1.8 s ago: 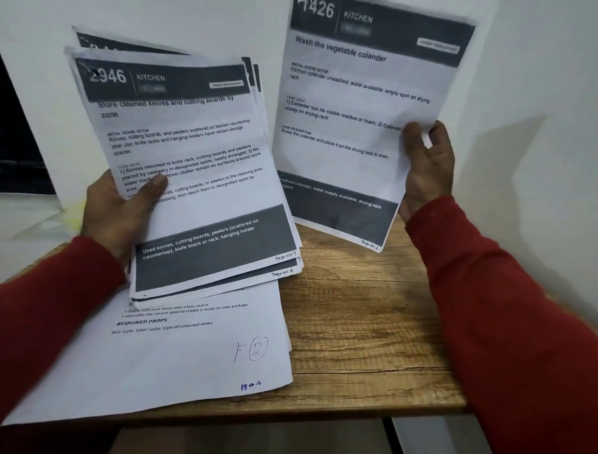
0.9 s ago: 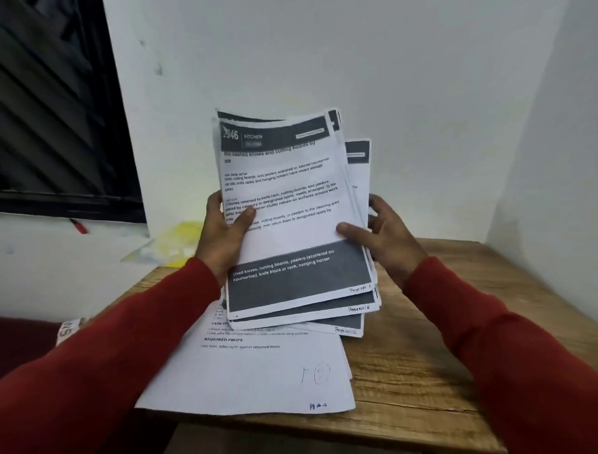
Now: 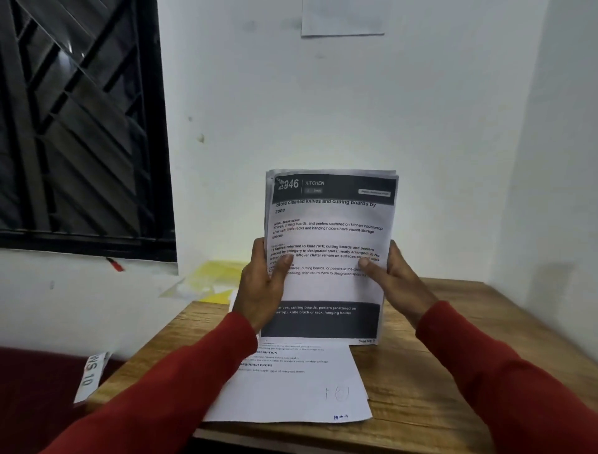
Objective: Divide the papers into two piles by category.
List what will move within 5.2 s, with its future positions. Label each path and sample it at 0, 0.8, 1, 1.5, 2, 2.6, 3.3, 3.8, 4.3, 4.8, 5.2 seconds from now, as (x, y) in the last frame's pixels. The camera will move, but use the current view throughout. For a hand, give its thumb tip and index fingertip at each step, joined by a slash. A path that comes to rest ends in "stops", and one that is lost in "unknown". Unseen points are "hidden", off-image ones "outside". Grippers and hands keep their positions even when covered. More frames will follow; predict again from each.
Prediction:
stack of kitchen sheets with wide grey bands: (327, 257) (500, 330) (502, 343) (469, 327) stops
stack of white printed sheets: (290, 365) (290, 365) (290, 365) (291, 349) (286, 341) (314, 239) (302, 271) (322, 273) (299, 255) (262, 245) (314, 265)
white sheet marked F2: (294, 365) (294, 365) (294, 365) (312, 347) (296, 340) (314, 242) (341, 255) (399, 228) (371, 262) (370, 321) (388, 339)
white sheet marked F3: hidden hidden hidden hidden hidden hidden (320, 343) (312, 268) (286, 248) (250, 237) (305, 258)
left hand: (287, 253)/(279, 246) (419, 327)/(423, 312) (404, 321)/(401, 308) (243, 311)/(216, 307) (269, 310)/(267, 302) (284, 230)/(272, 223) (291, 270)/(299, 269) (283, 266)/(293, 264) (259, 252)/(263, 249) (231, 248)/(232, 242) (271, 260)/(279, 258)
right hand: (362, 259)/(363, 240) (543, 339)/(548, 336) (551, 346)/(569, 346) (352, 320)/(371, 333) (325, 315)/(326, 308) (354, 248)/(358, 228) (373, 261)/(369, 262) (424, 245)/(425, 259) (405, 266)/(401, 269) (401, 314)/(390, 289) (363, 271)/(366, 274)

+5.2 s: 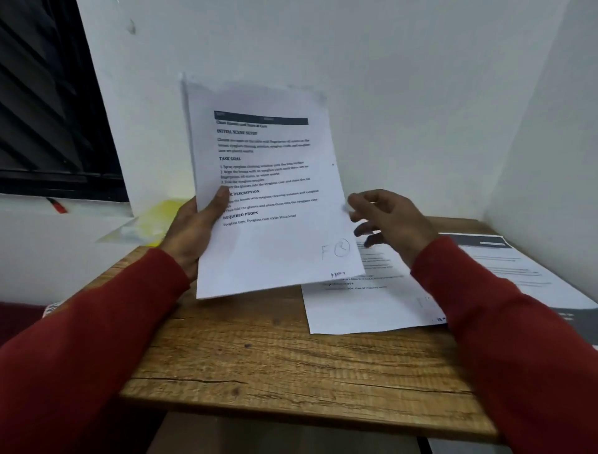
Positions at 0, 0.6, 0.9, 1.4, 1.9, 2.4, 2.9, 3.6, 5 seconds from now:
stack of white printed sheets: (271, 187) (280, 200) (281, 200) (281, 200) (280, 199) (276, 199) (263, 208) (238, 209) (251, 231)
white sheet marked F2: (374, 286) (378, 281) (382, 282) (377, 297) (377, 296) (400, 216) (390, 181) (311, 219) (356, 202)
white sheet marked F3: (273, 189) (282, 200) (282, 200) (283, 200) (282, 199) (278, 199) (265, 208) (244, 190) (305, 278)
left hand: (228, 191)/(239, 189) (236, 199)/(247, 197) (237, 200)/(246, 197) (235, 200)/(246, 197) (235, 199)/(245, 197) (231, 198)/(241, 197) (226, 205)/(232, 206) (255, 216)/(262, 219) (253, 215)/(258, 217)
right hand: (347, 204)/(351, 208) (375, 260)/(389, 234) (379, 252)/(397, 244) (364, 247)/(391, 255) (374, 248)/(385, 253) (458, 199)/(440, 186) (447, 193)/(433, 175) (356, 206)/(355, 206) (387, 201)/(391, 195)

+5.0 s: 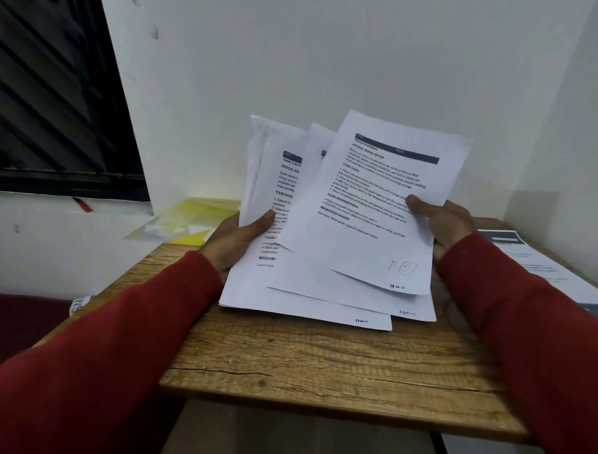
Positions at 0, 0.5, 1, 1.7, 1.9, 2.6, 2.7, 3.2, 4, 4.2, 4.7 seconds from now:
stack of white printed sheets: (271, 229) (299, 220) (262, 212) (278, 215) (282, 218) (218, 177) (222, 172) (242, 205) (193, 181) (116, 175) (105, 114)
white sheet marked F2: (374, 201) (457, 181) (362, 212) (408, 269) (408, 274) (428, 308) stops
white sheet marked F3: (322, 276) (390, 171) (311, 288) (338, 272) (340, 267) hidden hidden hidden hidden hidden hidden
white sheet marked F4: (276, 239) (309, 225) (275, 204) (282, 218) (287, 222) (224, 179) (228, 174) (333, 191) (322, 209) (284, 282) (302, 341)
white sheet marked F5: hidden hidden hidden hidden hidden hidden hidden hidden (199, 185) (120, 177) (106, 118)
left hand: (273, 214)/(277, 216) (266, 214)/(270, 214) (270, 216)/(274, 213) (249, 211)/(249, 207) (252, 213)/(252, 209) (190, 181)/(187, 174) (195, 180)/(191, 175) (255, 195)/(264, 192) (156, 180)/(154, 175) (84, 173)/(86, 172) (61, 111)/(43, 82)
right hand: (406, 200)/(409, 194) (450, 201)/(439, 203) (389, 215)/(384, 205) (427, 255)/(430, 215) (415, 242)/(443, 202) (359, 222)/(359, 227) (361, 205)/(358, 216) (366, 205)/(365, 212) (358, 221)/(357, 212) (325, 257)/(327, 231) (344, 207)/(344, 211)

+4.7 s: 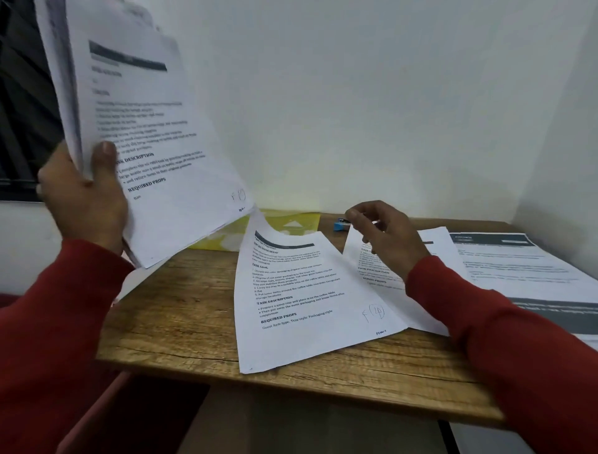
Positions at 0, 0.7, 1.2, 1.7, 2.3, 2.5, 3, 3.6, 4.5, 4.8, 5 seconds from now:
stack of white printed sheets: (140, 136) (299, 218) (267, 217) (136, 176) (287, 222) (292, 224) (248, 205) (244, 207) (262, 229) stops
white sheet marked F4: (299, 292) (299, 292) (299, 292) (299, 292) (299, 292) (299, 292) (299, 292) (299, 292) (375, 320) (378, 298) (360, 229)
white sheet marked F5: (145, 140) (306, 220) (389, 171) (332, 239) (324, 328) (324, 328) (324, 328) (385, 204) (273, 327) stops
white sheet marked F6: hidden hidden (270, 221) (141, 178) (289, 225) (294, 224) (253, 205) (248, 207) (265, 229) stops
left hand: (105, 134)/(93, 112) (256, 216)/(262, 210) (224, 216)/(228, 208) (112, 183)/(112, 176) (244, 218)/(247, 212) (246, 216)/(252, 212) (220, 212)/(217, 205) (215, 211)/(210, 202) (226, 231)/(230, 230) stops
right hand: (350, 212)/(350, 216) (355, 217)/(368, 215) (425, 196)/(423, 207) (375, 231)/(375, 243) (347, 223)/(346, 233) (350, 223)/(349, 222) (355, 241)/(368, 239) (404, 208)/(403, 212) (342, 274)/(340, 249) (348, 258)/(348, 239) (390, 221)/(393, 226)

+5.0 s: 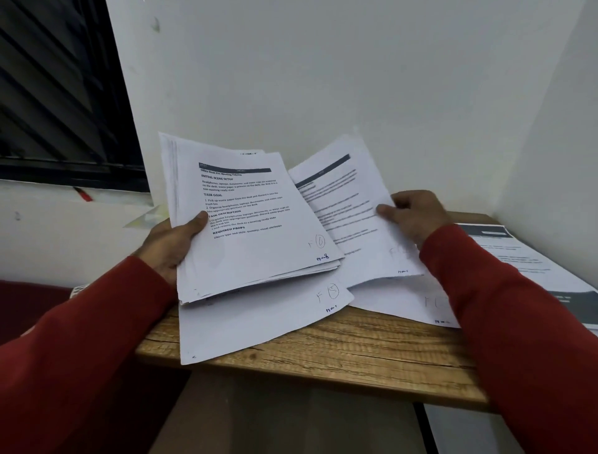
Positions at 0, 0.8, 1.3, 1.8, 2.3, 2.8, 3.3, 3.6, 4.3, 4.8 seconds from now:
stack of white printed sheets: (245, 215) (197, 172) (221, 196) (232, 212) (231, 209) (217, 197) (240, 199) (237, 205) (254, 200) (260, 217)
white sheet marked F4: (346, 215) (355, 201) (335, 229) (344, 241) (344, 227) (339, 222) (357, 249) (359, 270) stops
white sheet marked F6: (248, 215) (202, 172) (224, 196) (236, 212) (233, 209) (221, 196) (243, 199) (240, 205) (257, 200) (349, 149)
left hand: (208, 215)/(212, 214) (170, 192)/(176, 193) (187, 205)/(191, 206) (192, 212)/(194, 210) (189, 207)/(194, 208) (182, 200)/(186, 197) (193, 202)/(195, 198) (192, 205)/(194, 202) (207, 200)/(213, 196) (220, 203)/(228, 199)
right hand: (376, 208)/(378, 213) (397, 206)/(395, 205) (374, 220)/(375, 214) (377, 238)/(378, 223) (386, 224)/(387, 213) (384, 221)/(380, 207) (385, 241)/(384, 217) (321, 267)/(319, 247) (331, 208)/(332, 208) (395, 185)/(391, 182)

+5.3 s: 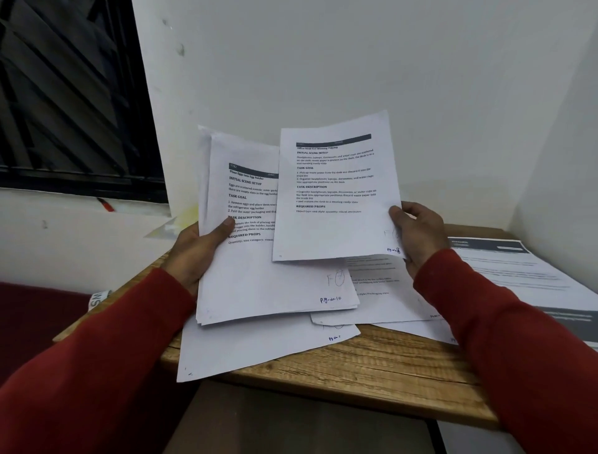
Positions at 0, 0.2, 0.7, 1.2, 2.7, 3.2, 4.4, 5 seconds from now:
stack of white printed sheets: (262, 229) (262, 239) (237, 245) (265, 237) (240, 234) (285, 232) (226, 277) (238, 283)
white sheet marked F6: (336, 190) (333, 187) (302, 228) (358, 178) (338, 187) (441, 161) (312, 211) (330, 223)
white sheet marked F7: (266, 234) (271, 245) (334, 305) (343, 271) (320, 290) (350, 188) (314, 310) (322, 305)
left hand: (234, 221)/(238, 219) (233, 223)/(239, 223) (253, 233)/(257, 228) (245, 225)/(249, 222) (248, 222)/(248, 216) (243, 224)/(239, 216) (247, 242)/(262, 241) (252, 253)/(239, 216)
right hand: (391, 210)/(387, 207) (379, 215)/(377, 212) (349, 231)/(361, 220) (397, 210)/(403, 208) (368, 220)/(365, 210) (430, 207)/(440, 200) (357, 231)/(357, 213) (365, 245)/(363, 227)

